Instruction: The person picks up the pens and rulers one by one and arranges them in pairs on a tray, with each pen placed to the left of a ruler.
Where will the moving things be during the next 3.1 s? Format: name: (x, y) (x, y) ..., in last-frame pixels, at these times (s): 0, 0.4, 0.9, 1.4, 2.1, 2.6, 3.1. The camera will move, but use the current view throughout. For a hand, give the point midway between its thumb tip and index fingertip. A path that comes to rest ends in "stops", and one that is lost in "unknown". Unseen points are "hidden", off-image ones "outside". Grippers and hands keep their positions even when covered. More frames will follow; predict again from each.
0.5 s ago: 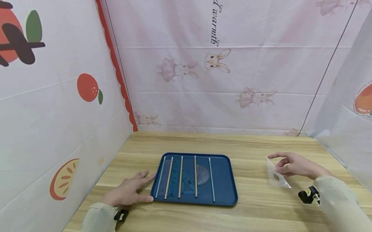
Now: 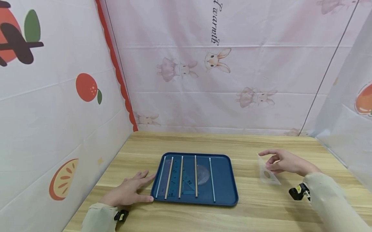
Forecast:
clear plastic triangle ruler: (267, 174) (258, 173) (244, 173) (230, 175) (223, 179) stops
right hand: (260, 162) (251, 162) (237, 161) (224, 164) (217, 169) (216, 169) (216, 173)

